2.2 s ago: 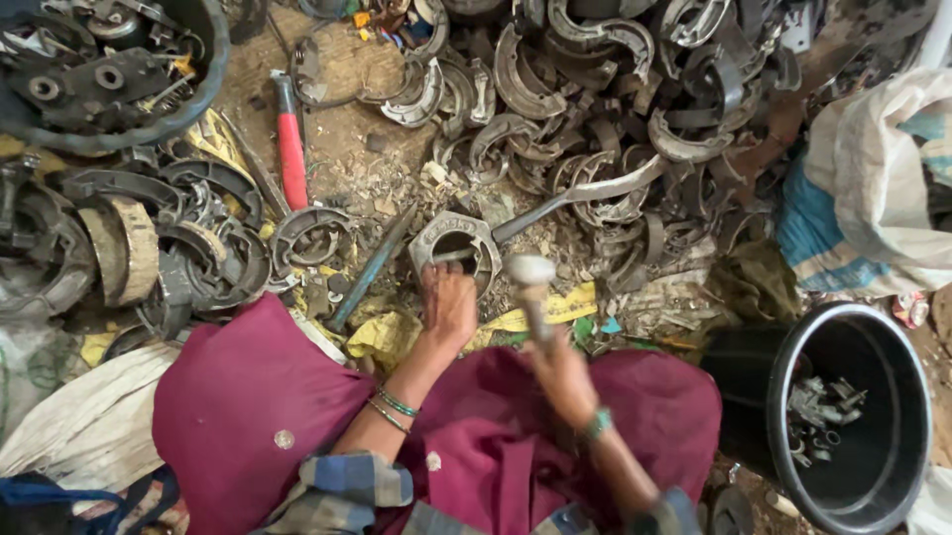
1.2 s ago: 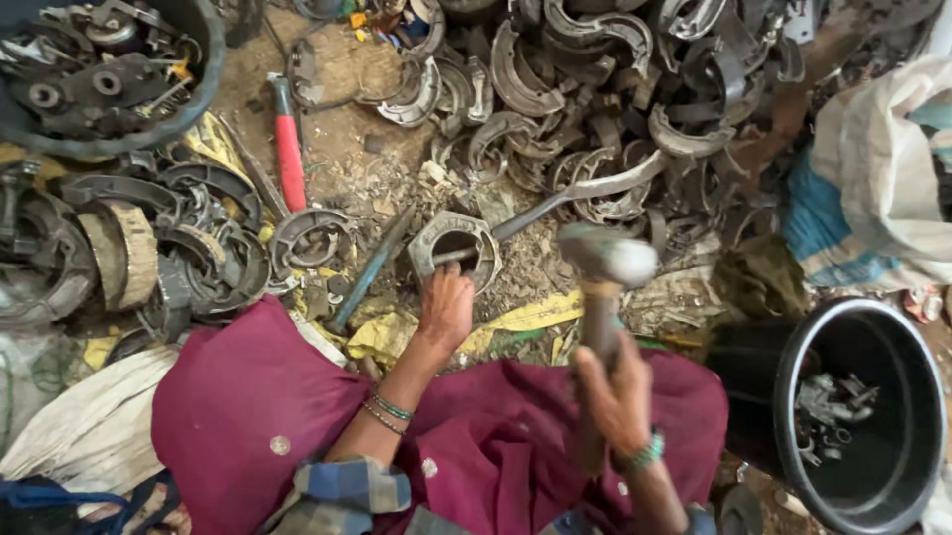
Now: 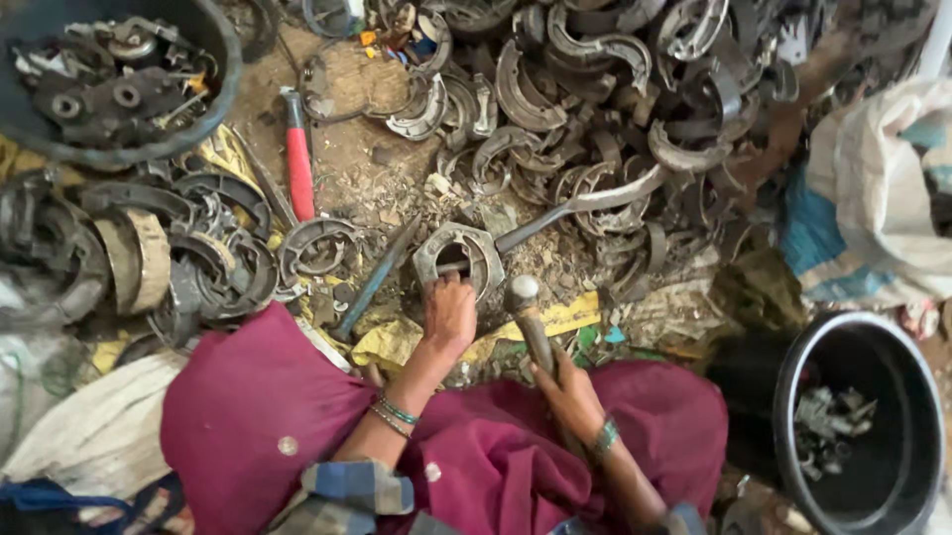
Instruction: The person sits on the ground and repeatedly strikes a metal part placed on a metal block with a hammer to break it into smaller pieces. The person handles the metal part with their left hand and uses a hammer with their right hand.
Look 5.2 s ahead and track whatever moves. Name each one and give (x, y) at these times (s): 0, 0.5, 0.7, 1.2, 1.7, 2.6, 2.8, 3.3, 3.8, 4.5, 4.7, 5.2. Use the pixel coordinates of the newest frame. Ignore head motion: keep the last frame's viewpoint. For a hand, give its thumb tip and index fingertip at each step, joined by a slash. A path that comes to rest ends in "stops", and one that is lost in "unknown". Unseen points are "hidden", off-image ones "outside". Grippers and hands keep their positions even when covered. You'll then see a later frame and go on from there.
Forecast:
wooden-handled hammer: (533, 330) (596, 324) (519, 341) (574, 328) (688, 349) (553, 327) (554, 328) (556, 325) (558, 328) (582, 295) (554, 299) (555, 302)
curved metal brake shoe: (474, 259) (472, 258) (470, 261) (480, 258) (477, 256) (463, 284) (463, 270) (468, 275) (468, 271) (482, 263) stops
left hand: (464, 292)/(466, 291) (454, 294)/(458, 294) (455, 291)/(458, 295) (460, 293)/(462, 290) (462, 288)/(465, 291) (457, 251)/(450, 252) (466, 236)/(455, 241) (469, 317)/(447, 295) (458, 285)/(458, 269) (469, 297)/(468, 294) (459, 293)/(464, 292) (472, 295)/(469, 292)
right hand: (528, 355)/(547, 330) (566, 364)/(583, 336) (514, 363)/(534, 339) (548, 367)/(556, 352) (617, 381)/(624, 359) (556, 336)/(552, 348) (557, 337)/(552, 348) (558, 336)/(553, 346) (552, 343)/(551, 350) (547, 334)/(569, 315) (540, 328)/(565, 301) (531, 332)/(551, 316)

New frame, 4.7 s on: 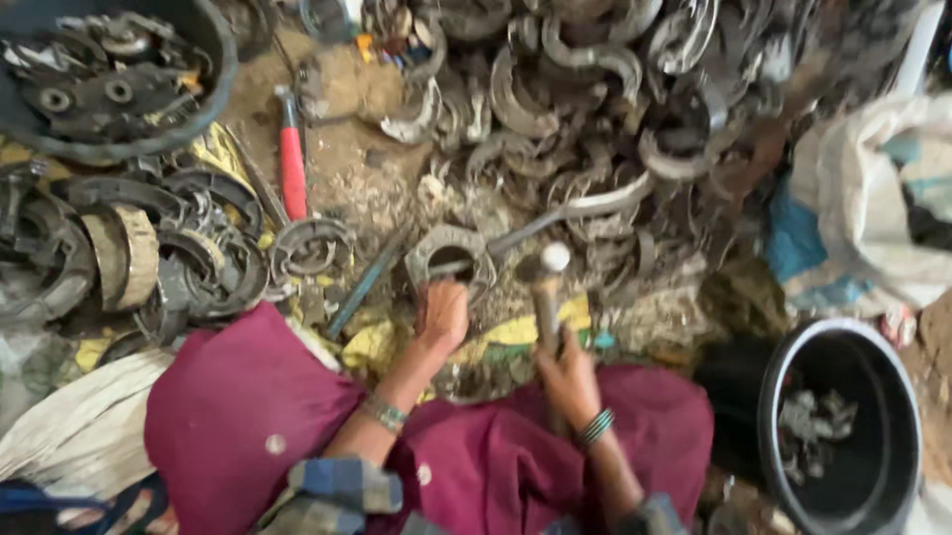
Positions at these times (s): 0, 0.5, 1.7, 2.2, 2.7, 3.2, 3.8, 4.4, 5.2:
wooden-handled hammer: (547, 309) (548, 312) (765, 337) (579, 294) (524, 323) (779, 351) (718, 316) (611, 298) (751, 325)
left hand: (453, 302)/(458, 301) (466, 304)/(463, 301) (466, 307)/(463, 298) (473, 304)/(462, 287) (469, 307)/(467, 292) (478, 308)/(466, 288) (479, 311)/(462, 284) (470, 308)/(459, 281) (469, 304)/(464, 286)
right hand: (533, 338)/(558, 311) (525, 342)/(544, 325) (641, 341)/(670, 329) (564, 343)/(586, 322) (516, 353)/(536, 334) (661, 366)/(675, 348) (642, 349)/(667, 334) (582, 344)/(599, 338) (663, 357)/(696, 336)

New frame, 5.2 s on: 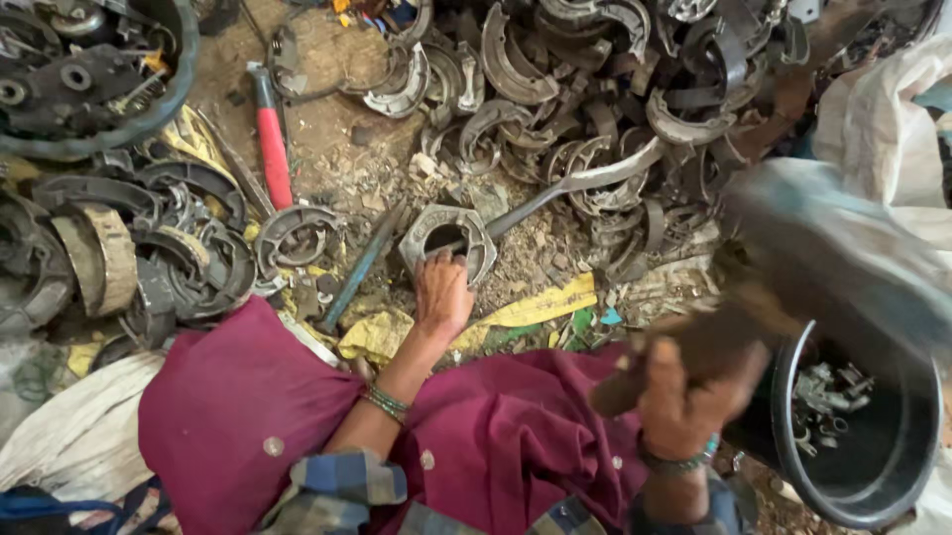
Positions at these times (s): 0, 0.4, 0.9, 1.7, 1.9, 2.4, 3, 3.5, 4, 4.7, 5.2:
wooden-handled hammer: (766, 315) (543, 300) (626, 305) (594, 306) (544, 300) (557, 311) (822, 352) (635, 285) (525, 292) (525, 298) (827, 341)
left hand: (468, 285)/(463, 267) (460, 285)/(462, 268) (470, 289)/(462, 271) (467, 288)/(465, 271) (459, 286)/(461, 268) (467, 288)/(466, 268) (460, 275)/(459, 268) (454, 272)/(455, 268) (452, 269)/(453, 268) (457, 273)/(464, 263) (462, 270)/(469, 254)
right hand: (670, 348)/(706, 326) (526, 327)/(550, 311) (569, 336)/(588, 329) (553, 345)/(574, 327) (535, 346)/(559, 322) (536, 341)/(552, 332) (656, 362)/(682, 347) (597, 335)/(625, 315) (515, 327)/(536, 302) (522, 339)/(542, 321) (682, 353)/(708, 329)

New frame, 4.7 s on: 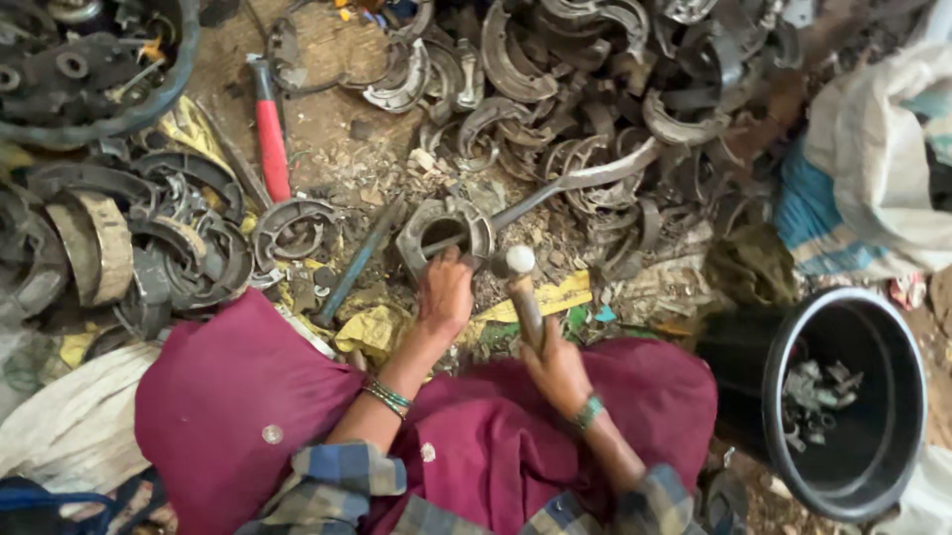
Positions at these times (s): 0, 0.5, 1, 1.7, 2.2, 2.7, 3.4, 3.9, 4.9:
wooden-handled hammer: (525, 305) (812, 339) (569, 291) (535, 302) (630, 312) (601, 313) stops
curved metal brake shoe: (472, 235) (467, 240) (466, 244) (469, 243) (477, 237) (432, 211) (420, 211) (448, 222) (444, 234)
long curved metal blade: (568, 181) (568, 181) (568, 181) (568, 181) (568, 181) (568, 181) (575, 199) (610, 270) (514, 272)
left hand: (460, 281)/(466, 272) (464, 278)/(471, 262) (460, 282)/(465, 267) (462, 283)/(465, 271) (489, 275)/(470, 237) (425, 220)/(426, 209) (428, 215)/(409, 206) (430, 238)/(433, 212) (431, 247)/(429, 252)
right hand: (522, 345)/(542, 328) (677, 355)/(702, 331) (563, 343)/(581, 327) (533, 342)/(546, 327) (635, 298)/(623, 301) (567, 279)/(583, 265) (530, 213)/(531, 212) (572, 324)/(586, 298) (515, 347)/(524, 331)

